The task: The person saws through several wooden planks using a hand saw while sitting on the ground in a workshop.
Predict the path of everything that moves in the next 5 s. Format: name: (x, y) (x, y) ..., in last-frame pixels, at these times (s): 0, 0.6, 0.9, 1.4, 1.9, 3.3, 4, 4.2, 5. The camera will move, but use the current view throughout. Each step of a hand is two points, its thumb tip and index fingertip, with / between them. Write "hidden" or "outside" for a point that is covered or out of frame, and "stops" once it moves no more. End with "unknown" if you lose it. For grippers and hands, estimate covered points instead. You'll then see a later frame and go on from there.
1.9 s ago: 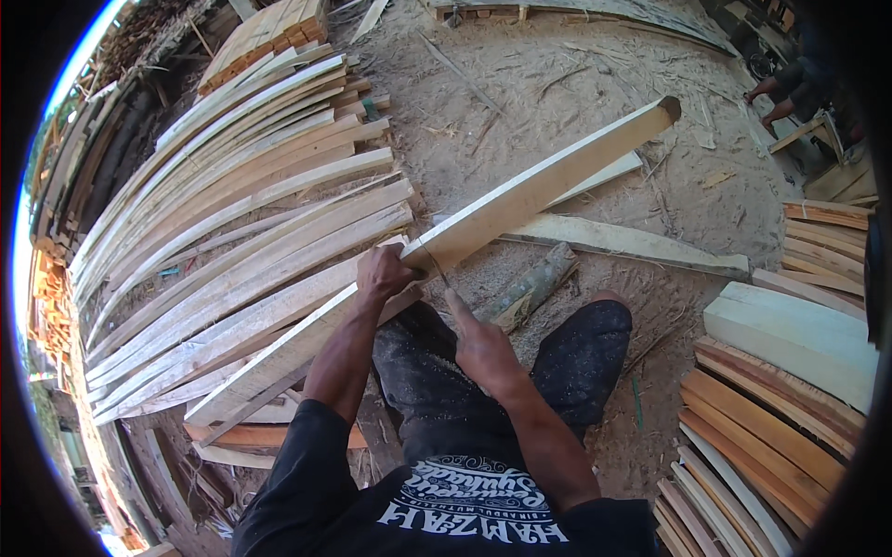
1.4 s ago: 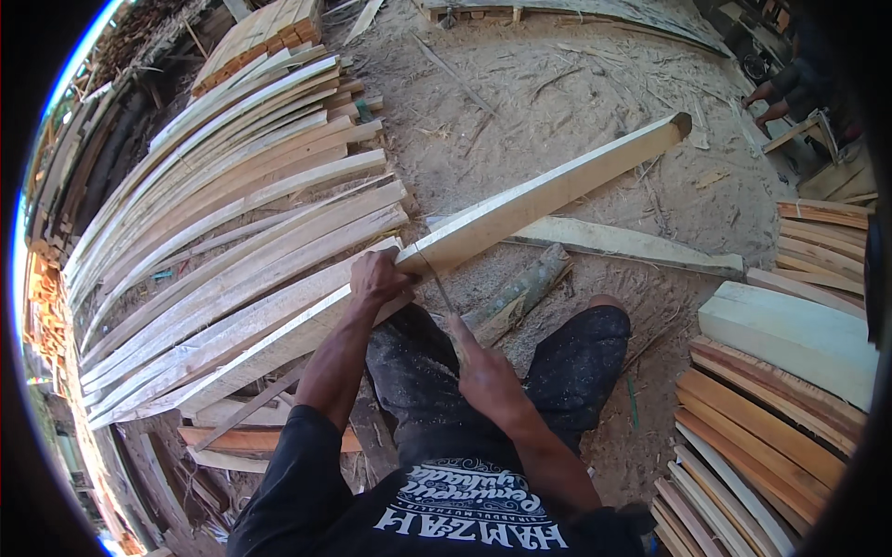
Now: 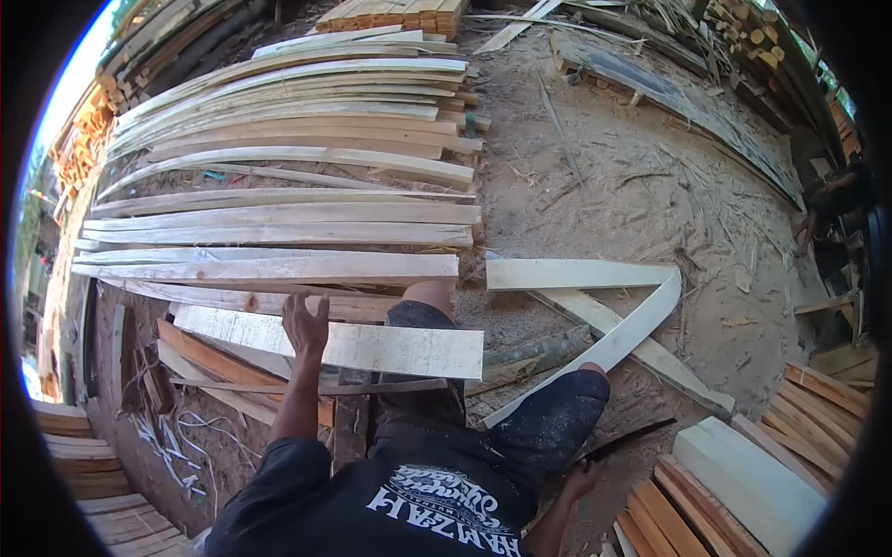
pale curved wooden plank: (334, 344) (328, 349) (303, 240) (279, 16) hidden hidden hidden hidden hidden
long speckled pale plank: hidden hidden hidden hidden hidden (314, 119) (295, 247) (315, 243) (568, 291)
left hand: (331, 306)/(316, 299) (302, 347)/(306, 344) (332, 288)/(330, 274) (401, 237)/(392, 235) (392, 213)/(362, 215) (398, 224)/(369, 226) (279, 246)/(301, 240) (337, 266)/(370, 254) (330, 217)/(347, 209)
right hand: (585, 458)/(594, 456) (513, 352)/(528, 341) (523, 367)/(528, 370) (488, 128)/(496, 127) (507, 242)/(511, 238) (449, 143)/(457, 141) (659, 400)/(657, 403) (590, 383)/(607, 364) (662, 313)/(681, 309)

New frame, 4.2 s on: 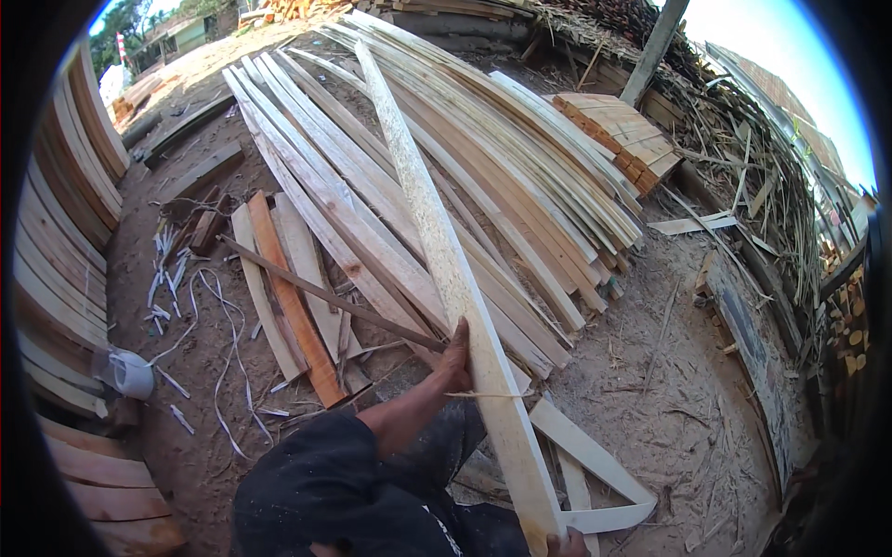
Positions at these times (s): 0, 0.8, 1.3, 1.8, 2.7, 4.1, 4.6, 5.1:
dark wooden measuring stick: (334, 299) (334, 299) (334, 299) (334, 299) (404, 277) (369, 343) (436, 404) (457, 405)
long speckled pale plank: (460, 292) (587, 466) (576, 485) (398, 433) (356, 358) (461, 471) (491, 480) (517, 487)
left hand: (458, 321)/(483, 331) (478, 278)/(490, 281) (413, 250)/(425, 250) (446, 467)/(453, 473) (405, 297)/(397, 306) (442, 438)/(459, 424) (446, 446)/(453, 424) (464, 463)/(467, 434)
right hand: (551, 536)/(569, 531) (630, 524)/(642, 530) (636, 516)/(628, 529) (535, 430)/(541, 430) (502, 389)/(519, 382) outside outside outside

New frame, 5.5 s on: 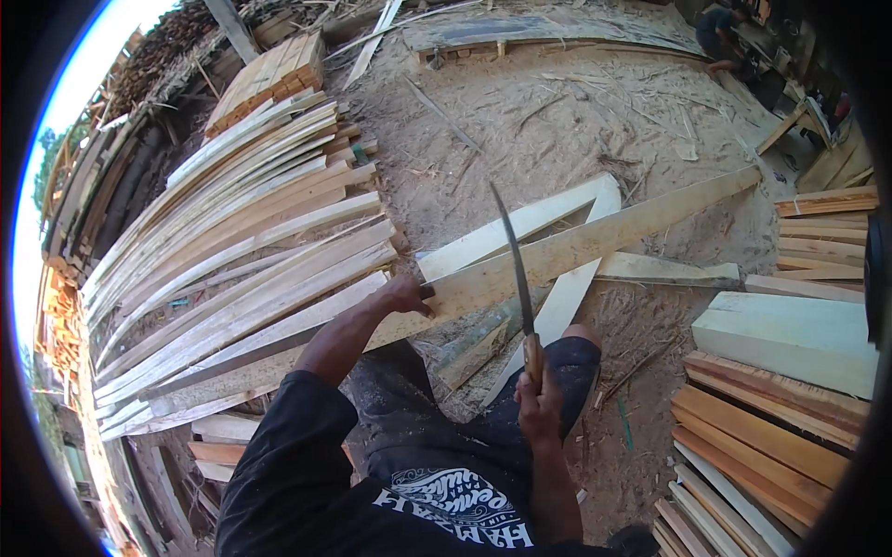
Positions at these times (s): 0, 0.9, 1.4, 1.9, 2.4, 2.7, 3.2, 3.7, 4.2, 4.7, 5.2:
hand saw with wooden handle: (521, 285) (443, 285) (465, 375) (463, 364) (468, 367) (444, 289) (443, 295) (445, 302) (459, 345) (446, 312) (451, 316)
dark wooden measuring stick: (265, 354) (270, 359) (415, 313) (417, 307) (417, 300) stops
long speckled pale plank: (418, 309) (406, 312) (387, 325) (384, 325) (381, 318) (383, 314) (384, 317) (385, 320) stops
left hand: (429, 319)/(413, 300) (440, 318)/(424, 296) (418, 334)/(410, 304) (422, 328)/(410, 300) (423, 323)/(411, 299) (426, 324)/(414, 298) (422, 323)/(410, 299) (425, 319)/(416, 294) stops
right hand: (525, 375)/(537, 351) (446, 327)/(457, 307) (479, 470)/(492, 428) (484, 462)/(487, 416) (484, 460)/(490, 416) (451, 354)/(453, 310) (451, 365)/(454, 322) (456, 369)/(454, 323) (482, 446)/(481, 396) (457, 370)/(458, 332) (467, 393)/(465, 348)

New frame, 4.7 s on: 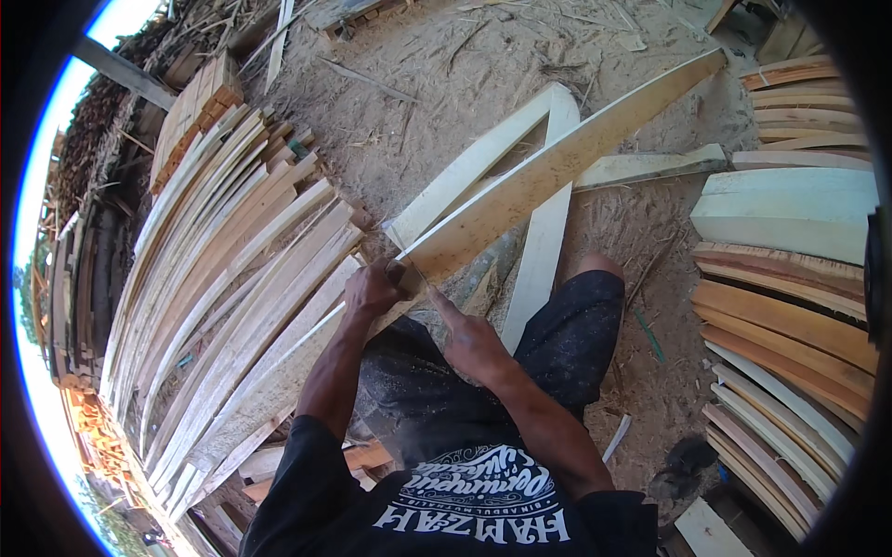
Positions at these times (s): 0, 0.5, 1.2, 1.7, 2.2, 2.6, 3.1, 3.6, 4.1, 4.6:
hand saw with wooden handle: (420, 278) (433, 282) (436, 294) (448, 318) (460, 330) (467, 336) (525, 229) (641, 268) hidden hidden
dark wooden measuring stick: (396, 273) (403, 273) (401, 275) (395, 278) (392, 275) (389, 266) (382, 275) (352, 482) (426, 422) (426, 422)
long speckled pale plank: (369, 306) (371, 308) (367, 316) (360, 317) (357, 320) (339, 330) (298, 387) (320, 412) (348, 406) (222, 306)
left hand: (413, 297)/(397, 270) (413, 293)/(396, 271) (409, 298)/(394, 275) (408, 298)/(393, 276) (410, 300)/(395, 277) (402, 286)/(387, 267) (393, 288)/(377, 277) (428, 386)/(423, 363) (314, 436)/(327, 428) (238, 329)/(238, 321)
right hand: (453, 334)/(441, 294) (470, 355)/(453, 309) (467, 359)/(449, 312) (477, 376)/(459, 328) (493, 400)/(477, 354) (503, 417)/(486, 370) (545, 335)/(561, 292) (557, 302)/(562, 287) (461, 277)/(466, 271) (487, 223)/(496, 231)

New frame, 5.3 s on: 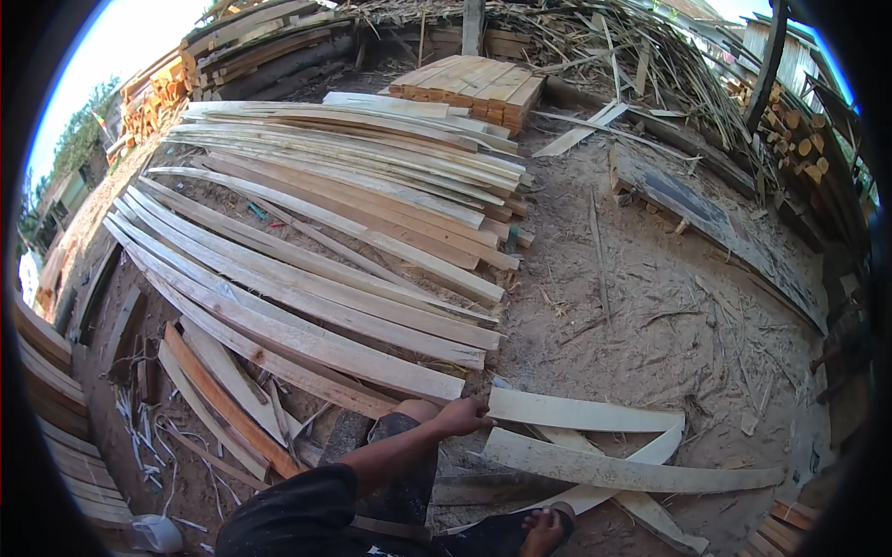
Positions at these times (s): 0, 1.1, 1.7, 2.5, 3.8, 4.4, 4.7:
dark wooden measuring stick: (355, 522) (355, 522) (355, 522) (277, 467) (453, 441) (581, 450) (537, 436)
tapered speckled plank offcut: (627, 473) (642, 474) (395, 455) (372, 433) (549, 463) (596, 461) (586, 445)
left hand: (495, 427)/(485, 412) (468, 412)/(465, 408) (170, 373)/(185, 379) (253, 443)/(258, 445) (483, 458)/(477, 435) (584, 471)/(565, 451) (535, 458)/(522, 429)
right hand: (545, 507)/(541, 506) (601, 502)/(588, 495) (463, 457)/(461, 448) (470, 522)/(486, 501) (582, 535)/(588, 536) outside outside

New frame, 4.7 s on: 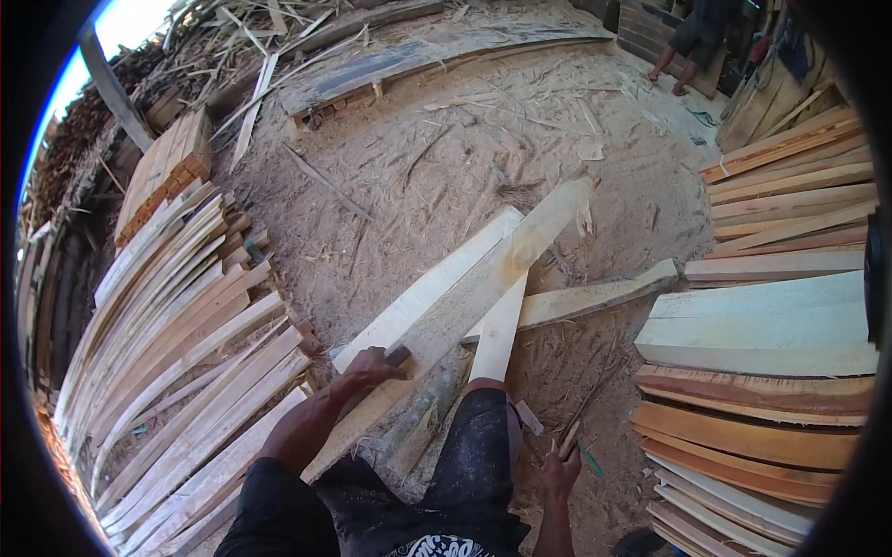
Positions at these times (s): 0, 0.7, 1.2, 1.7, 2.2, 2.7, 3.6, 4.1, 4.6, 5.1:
hand saw with wooden handle: (577, 415) (344, 393) (329, 390) (329, 398) (323, 404) (320, 395) (374, 460) (376, 461) (373, 470) (384, 476)
dark wooden measuring stick: (394, 358) (271, 463) (268, 460) (279, 465) (278, 471) (273, 471) (269, 467) (263, 468) (274, 479) (273, 481)
tapered speckled plank offcut: (453, 317) (366, 364) (354, 365) (360, 367) (354, 371) (356, 369) (346, 368) (344, 371) (347, 377) (351, 376)
left hand: (408, 376)/(383, 363) (338, 422)/(319, 399) (335, 416)/(311, 398) (338, 417)/(314, 398) (332, 413)/(310, 404) (331, 416)/(306, 403) (328, 416)/(304, 399) (331, 411)/(307, 393) (322, 421)/(298, 409) (331, 421)/(307, 405)
right hand: (554, 449)/(566, 438) (354, 438)/(355, 410) (340, 440)/(346, 413) (348, 460)/(345, 430) (340, 461)/(331, 433) (335, 450)/(327, 423) (387, 519)/(376, 490) (393, 517)/(383, 488) (398, 539)/(385, 512) (416, 554)/(405, 524)

